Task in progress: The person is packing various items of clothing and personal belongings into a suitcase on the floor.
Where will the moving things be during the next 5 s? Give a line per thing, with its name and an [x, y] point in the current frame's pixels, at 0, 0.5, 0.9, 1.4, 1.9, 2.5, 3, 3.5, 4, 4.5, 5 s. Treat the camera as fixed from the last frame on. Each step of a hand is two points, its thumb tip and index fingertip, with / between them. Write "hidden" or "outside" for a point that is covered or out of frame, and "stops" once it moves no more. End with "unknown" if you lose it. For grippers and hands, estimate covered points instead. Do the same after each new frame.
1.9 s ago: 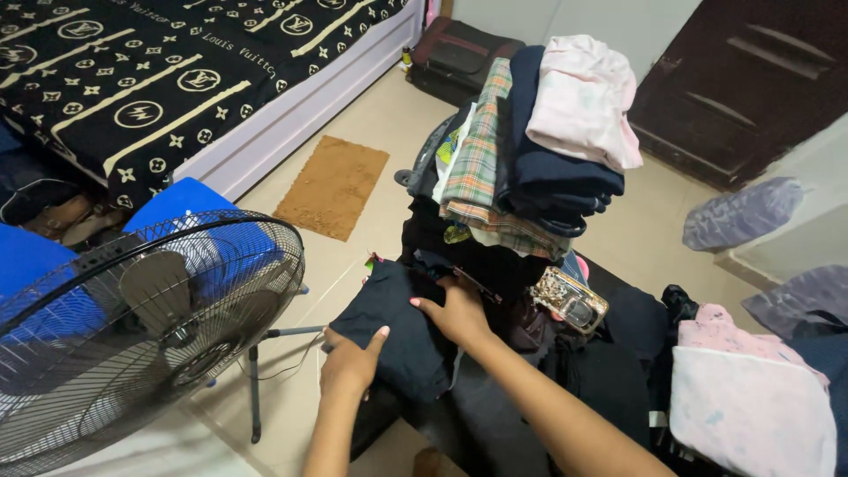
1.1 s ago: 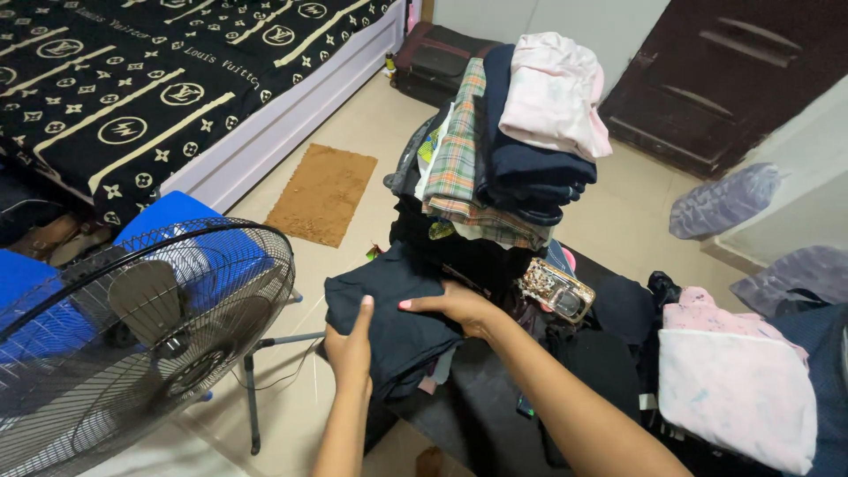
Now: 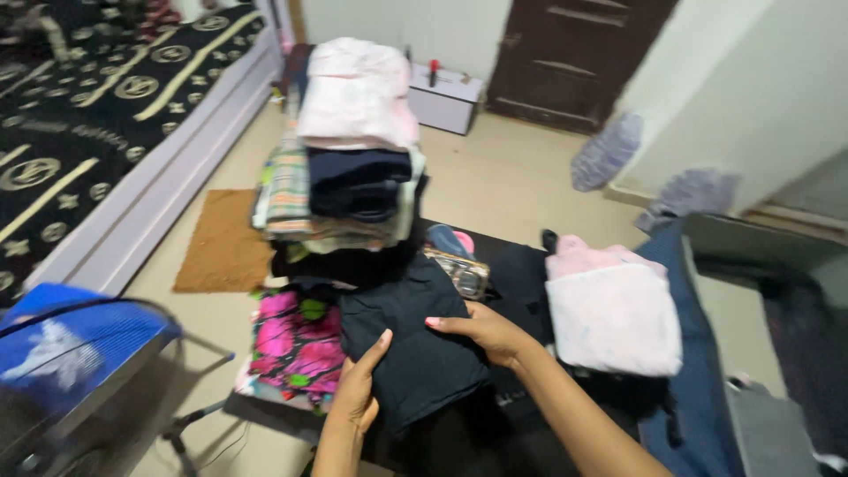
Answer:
folded black garment: [413, 342] [659, 351] [836, 415] [824, 445] [810, 465] outside [831, 467] [826, 460] [810, 463] stops
left hand: [388, 338]/[386, 320] [657, 336]/[643, 324] outside/[820, 378] [812, 376]/[744, 346] [781, 383]/[760, 349] outside/[833, 392] [825, 444]/[818, 392] outside/[819, 393] outside/[813, 332] [720, 313]/[686, 293] [428, 310]/[432, 312]
right hand: [433, 324]/[421, 318] [718, 349]/[685, 326] outside outside outside/[815, 443] outside/[809, 449] outside outside outside [763, 314]/[704, 300] [436, 331]/[436, 337]

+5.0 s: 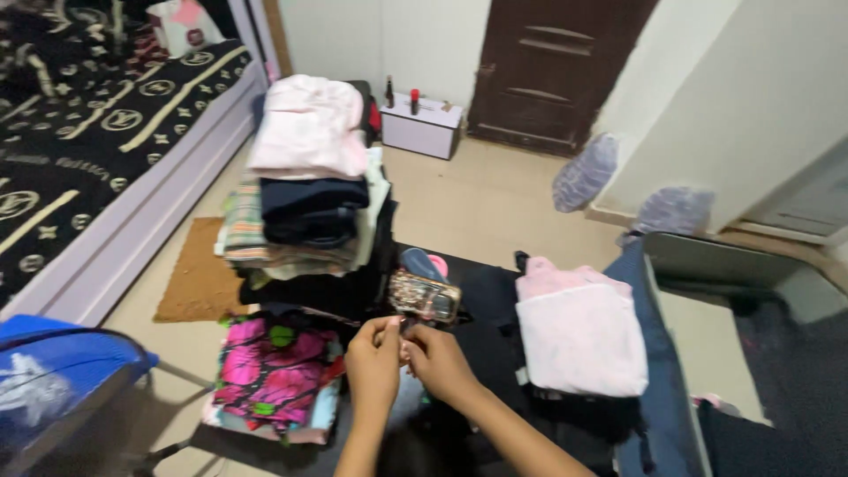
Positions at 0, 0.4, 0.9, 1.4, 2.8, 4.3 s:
magenta and black patterned cloth: [272, 368] [270, 359] [260, 365] [342, 360] [804, 387] outside
left hand: [394, 323]/[400, 325] [288, 372]/[287, 376] [282, 364]/[288, 372] [317, 325]/[293, 309] [752, 336]/[715, 331] outside/[778, 443]
right hand: [404, 343]/[404, 350] [311, 341]/[325, 341] [290, 352]/[301, 337] [357, 329]/[361, 318] [836, 365]/[804, 350] outside

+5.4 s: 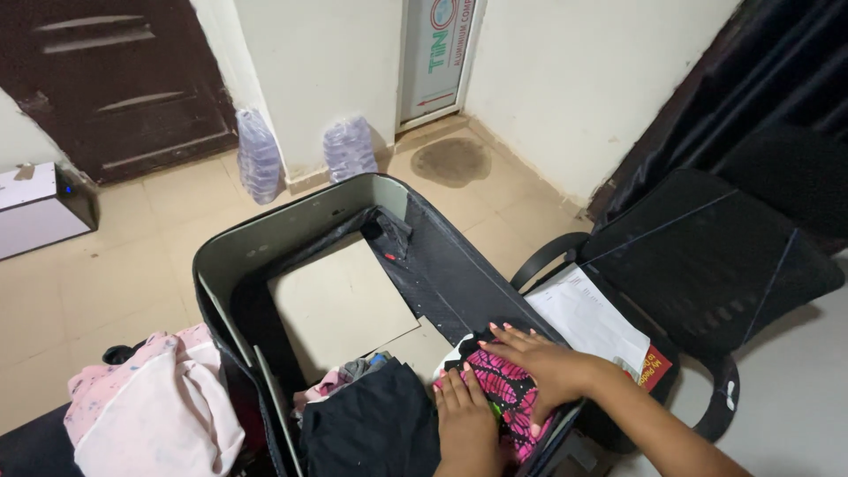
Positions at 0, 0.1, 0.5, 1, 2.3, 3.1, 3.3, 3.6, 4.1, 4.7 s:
magenta and black patterned cloth: [501, 391] [501, 391] [505, 392] [543, 415] stops
red cartoon-print cloth: outside outside outside outside outside outside outside outside outside [229, 465]
left hand: [494, 419]/[463, 367] [488, 404]/[466, 368] [497, 398]/[477, 362] [458, 361]/[447, 343] outside outside outside outside outside outside
right hand: [532, 431]/[484, 341] [537, 435]/[480, 344] [539, 426]/[481, 337] [470, 334]/[457, 322] outside outside outside outside outside outside/[172, 471]

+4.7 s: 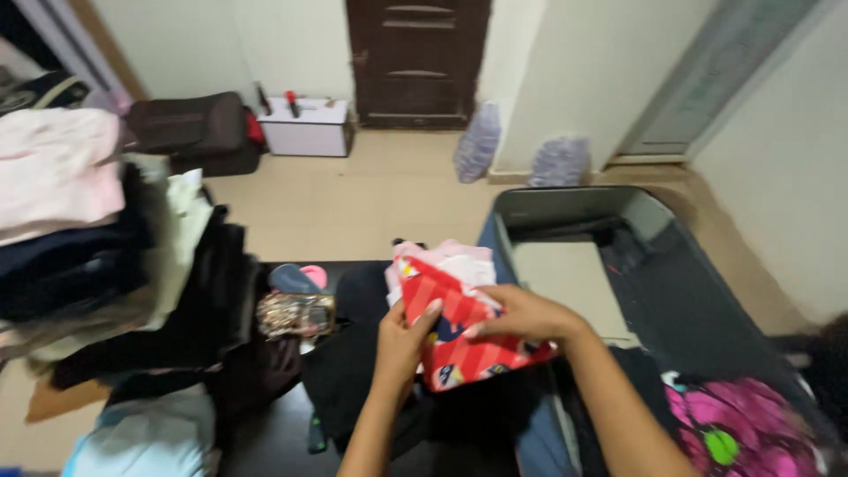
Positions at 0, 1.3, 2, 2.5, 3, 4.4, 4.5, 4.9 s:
red cartoon-print cloth: [464, 331] [730, 336] [746, 399] [745, 409] [733, 402] [723, 406] [721, 403] [735, 410]
left hand: [436, 306]/[436, 298] [646, 341]/[639, 313] [699, 438]/[686, 360] [692, 450]/[661, 375] [682, 453]/[647, 371] [683, 452]/[676, 370] [682, 452]/[676, 374] [675, 455]/[678, 382]
right hand: [469, 339]/[461, 308] [732, 369]/[687, 322] [738, 378]/[715, 343] [742, 391]/[717, 364] [756, 421]/[722, 375] [749, 420]/[750, 418] [750, 420]/[750, 418] [761, 428]/[773, 419]

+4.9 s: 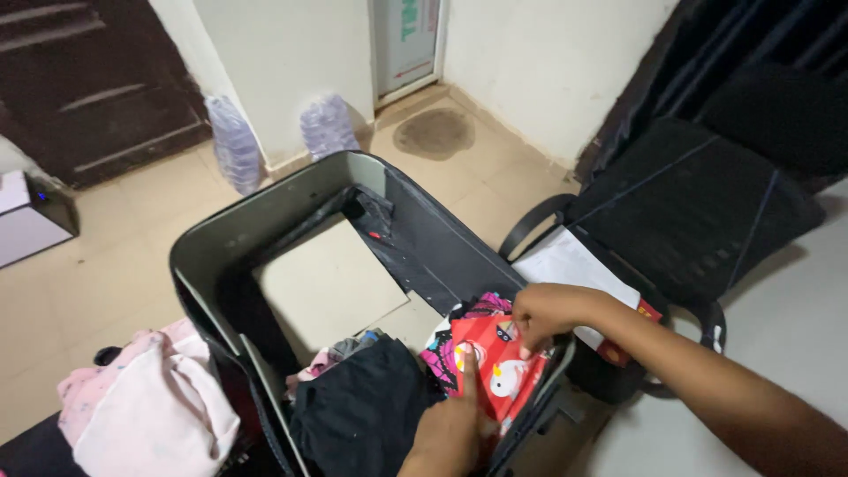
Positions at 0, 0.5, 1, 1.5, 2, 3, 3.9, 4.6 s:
left hand: [478, 430]/[459, 351] [428, 400]/[414, 376] outside/[239, 476] outside outside unknown
right hand: [530, 360]/[537, 343] [444, 349]/[458, 339] [242, 423]/[253, 436] outside outside outside unknown

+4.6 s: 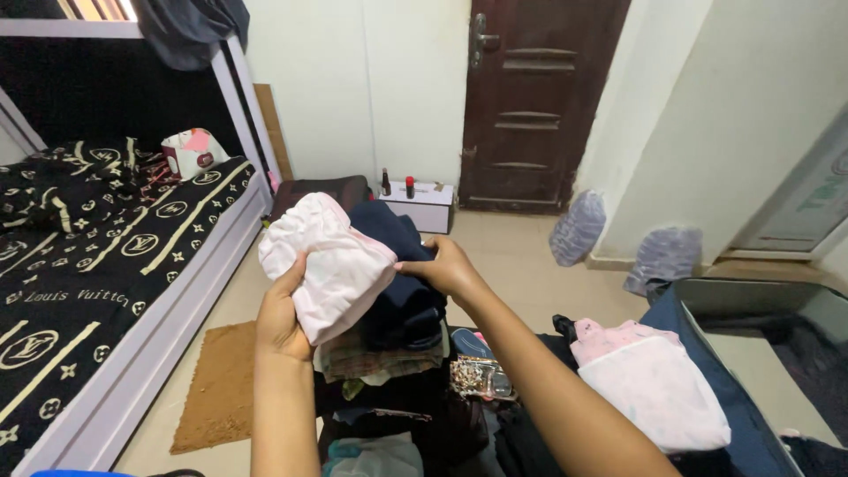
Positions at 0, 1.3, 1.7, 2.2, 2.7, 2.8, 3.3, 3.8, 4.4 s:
pale pink folded garment: [327, 262] [393, 246] [390, 261] [403, 246] [509, 253] [559, 256] [824, 297] outside outside
folded navy garments: [404, 285] [409, 331] [420, 321] [426, 321] [527, 336] [585, 340] [822, 389] outside outside
left hand: [300, 255]/[317, 240] [357, 227]/[382, 222] [374, 252]/[333, 270] [345, 224]/[355, 229] [467, 224]/[478, 221] [518, 229]/[525, 223] [779, 264]/[759, 262] outside outside
right hand: [397, 267]/[420, 256] [424, 275]/[419, 270] [437, 227]/[413, 260] [426, 230]/[408, 250] [547, 227]/[512, 228] [601, 227]/[559, 228] outside/[814, 263] outside outside

